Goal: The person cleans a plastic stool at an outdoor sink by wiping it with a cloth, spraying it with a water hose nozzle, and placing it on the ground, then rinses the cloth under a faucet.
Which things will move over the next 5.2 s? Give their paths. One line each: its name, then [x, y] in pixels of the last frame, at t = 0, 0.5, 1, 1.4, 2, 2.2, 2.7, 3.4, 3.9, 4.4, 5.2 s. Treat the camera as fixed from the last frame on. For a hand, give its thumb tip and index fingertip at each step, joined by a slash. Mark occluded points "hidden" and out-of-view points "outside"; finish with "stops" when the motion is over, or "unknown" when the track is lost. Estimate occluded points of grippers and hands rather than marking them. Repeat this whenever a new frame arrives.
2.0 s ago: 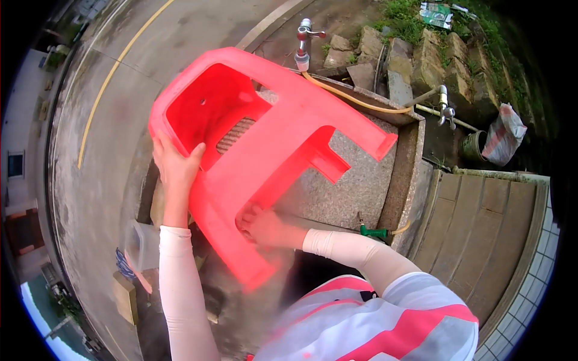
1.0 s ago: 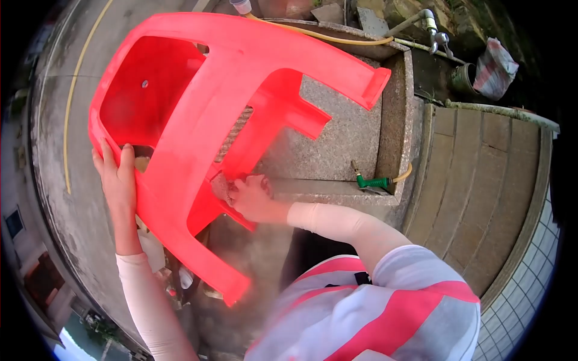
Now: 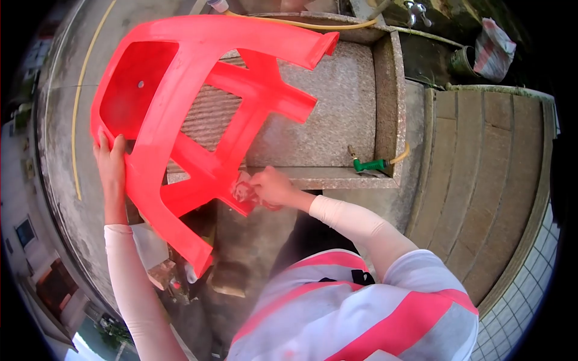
red plastic stool: [194, 126] [187, 124] [189, 105] [194, 102] [153, 147] [144, 160] [167, 110] [190, 107] [207, 132] [209, 113] [214, 97]
red and pink cloth: [245, 190] [241, 123] [221, 147] [248, 102] [209, 172] [196, 201] hidden hidden [248, 181] [229, 146] [341, 130]
left hand: [117, 135]/[99, 129] [121, 139]/[101, 134] [122, 133]/[102, 128] [130, 175]/[133, 160] [99, 205]/[112, 188] [100, 164]/[120, 180] [176, 155]/[153, 118] [178, 150]/[158, 114] [174, 146]/[162, 116] [179, 151]/[164, 118] [176, 140]/[161, 107]
right hand: [254, 189]/[251, 190] [251, 132]/[243, 128] [235, 161]/[234, 158] [249, 118]/[249, 115] [214, 176]/[209, 168] [207, 204]/[197, 204] [217, 175]/[211, 162] [195, 158]/[191, 148] [262, 208]/[252, 202] [241, 173]/[229, 166] [354, 137]/[350, 133]

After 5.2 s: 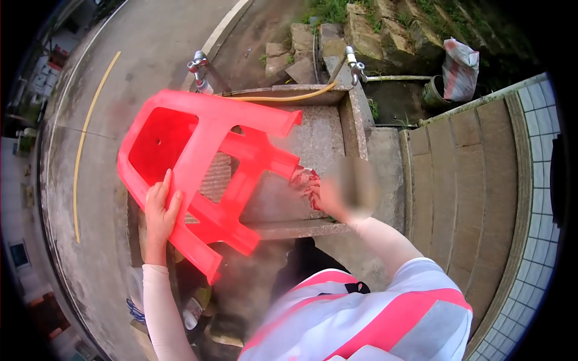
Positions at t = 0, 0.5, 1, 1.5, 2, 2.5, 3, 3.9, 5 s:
red plastic stool: [203, 167] [198, 162] [197, 167] [200, 163] [190, 159] stops
red and pink cloth: [307, 185] [324, 154] stops
green hose spray nozzle: [342, 212] [342, 212] [342, 212] [339, 214] [339, 214] [315, 154] [293, 143] [247, 147] [255, 108]
left hand: [179, 194]/[169, 171] [176, 194]/[164, 173] [171, 173]/[167, 162] [164, 171]/[161, 166] [175, 166]/[170, 164] [204, 179]/[180, 168] [208, 177]/[194, 156] stops
right hand: [313, 189]/[309, 187] [281, 171]/[279, 154] [330, 237]/[331, 235] [349, 224]/[347, 213] [350, 227]/[345, 212] [329, 169]/[321, 153] [305, 164]/[299, 145] [271, 166]/[266, 137] [265, 139]/[277, 123]

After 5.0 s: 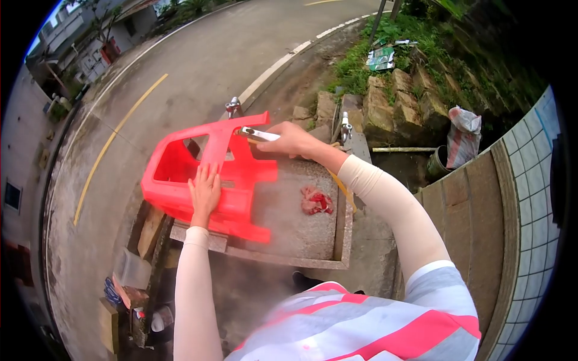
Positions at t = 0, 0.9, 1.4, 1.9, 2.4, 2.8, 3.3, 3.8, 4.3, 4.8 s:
red plastic stool: [208, 176] [207, 176] [210, 172] [208, 178] [208, 178] [208, 178] [210, 180] [210, 178] [207, 177] [220, 182]
green hose spray nozzle: [258, 134] [270, 228] [279, 255] [295, 251] [283, 226] [266, 201] [279, 245] [282, 231] [295, 184] [293, 174]
left hand: [219, 178]/[215, 164] [229, 206]/[224, 189] [241, 221]/[217, 215] [259, 261]/[246, 256] [262, 249]/[249, 246] [259, 239]/[245, 237] [234, 224]/[212, 222] [191, 223]/[197, 220] [152, 191]/[164, 190] [161, 204]/[172, 193]
right hand: [258, 148]/[269, 146] [285, 252]/[285, 228] [296, 272]/[295, 249] [306, 260]/[302, 248] [287, 234]/[286, 232] [267, 207]/[265, 210] [291, 255]/[285, 237] [287, 241]/[285, 224] [295, 201]/[295, 186] [300, 195]/[295, 175]

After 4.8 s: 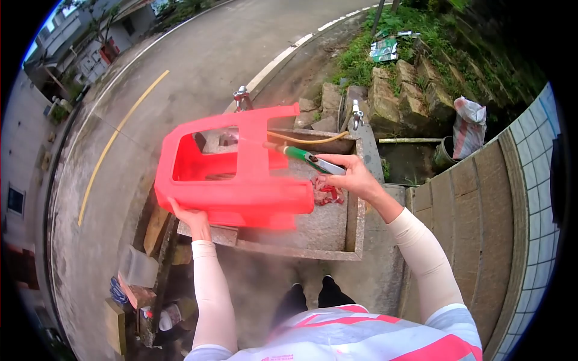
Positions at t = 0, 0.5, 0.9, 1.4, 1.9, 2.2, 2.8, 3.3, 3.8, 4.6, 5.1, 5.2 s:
red plastic stool: [230, 171] [268, 175] [285, 177] [285, 177] [323, 174] [315, 170] [356, 175] [308, 177] [301, 185] [301, 185] [322, 176] [322, 173]
green hose spray nozzle: [312, 159] [310, 148] [304, 154] [312, 150] [400, 167] [412, 170] [388, 170] [350, 176] [305, 229] [357, 225] [387, 179] [394, 171]
left hand: [168, 197]/[179, 185] [202, 190]/[212, 180] [216, 190]/[228, 177] [204, 187]/[215, 176] [251, 211]/[250, 191] [281, 203]/[278, 190] [322, 201]/[309, 189] [264, 186]/[247, 192] [262, 220]/[267, 210] [261, 211]/[265, 208] [304, 185]/[291, 185] [296, 187]/[286, 185]
right hand: [321, 179]/[314, 160] [315, 163]/[312, 156] [311, 166]/[305, 159] [314, 165]/[312, 156] [403, 177]/[398, 172] [416, 186]/[410, 179] [394, 186]/[386, 175] [356, 191]/[349, 179] [312, 242]/[310, 222] [358, 245]/[361, 222] [385, 194]/[387, 179] [395, 185]/[393, 171]

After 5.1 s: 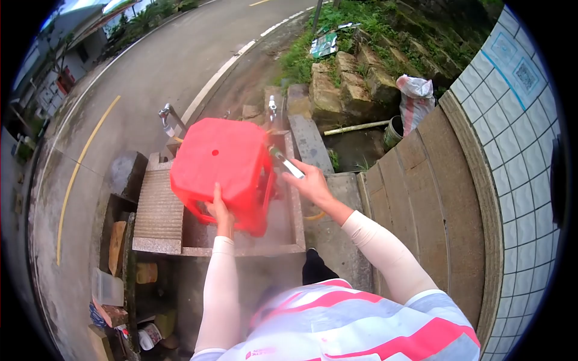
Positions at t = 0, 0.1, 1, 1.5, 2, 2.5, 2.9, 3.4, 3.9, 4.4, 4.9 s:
red plastic stool: [223, 171] [226, 169] [262, 135] [225, 176] [231, 168] [260, 157] [255, 163] [246, 165] [246, 161] [232, 172] [237, 172]
green hose spray nozzle: [285, 162] [293, 153] [308, 143] [288, 133] [297, 136] [320, 112] [276, 96] [184, 152] [232, 101] [284, 122] [285, 148]
left hand: [216, 184]/[210, 186] [211, 187]/[207, 187] [248, 134]/[243, 130] [182, 167]/[160, 181] [187, 182]/[189, 189] [215, 198]/[217, 188] [219, 214]/[222, 203] [215, 216]/[220, 210] [216, 213]/[218, 205] [183, 207]/[188, 199] [208, 207]/[210, 210]
right hand: [283, 177]/[288, 163] [294, 167]/[295, 154] [315, 147]/[308, 145] [294, 137]/[288, 136] [303, 141]/[298, 138] [328, 116]/[320, 114] [290, 98]/[278, 96] [194, 155]/[202, 149] [239, 103]/[243, 104] [290, 125]/[284, 123] [286, 152]/[285, 152]

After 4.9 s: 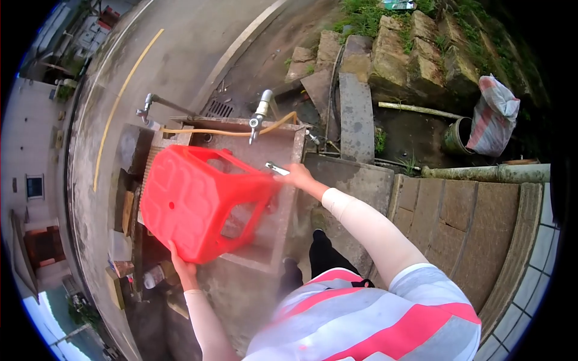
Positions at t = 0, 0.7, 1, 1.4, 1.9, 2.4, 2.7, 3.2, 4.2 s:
red plastic stool: [203, 203] [201, 199] [197, 199] [197, 199] [198, 199] [198, 198] [199, 197] [166, 191] [162, 357]
green hose spray nozzle: [276, 169] [268, 156] [258, 164] [262, 163] [263, 163] [267, 165] [266, 157] [265, 157] [266, 185]
left hand: [168, 241]/[178, 234] [168, 241]/[176, 235] [169, 242]/[176, 236] [169, 243]/[176, 237] [169, 243]/[176, 237] [169, 243]/[176, 236] [165, 240]/[172, 232] [116, 247]/[123, 234] outside
right hand: [273, 179]/[279, 171] [268, 172]/[272, 166] [260, 176]/[265, 170] [261, 172]/[266, 169] [260, 171]/[269, 165] [277, 168]/[277, 164] [276, 157]/[274, 155] [276, 155]/[272, 154] [291, 199]/[283, 184]

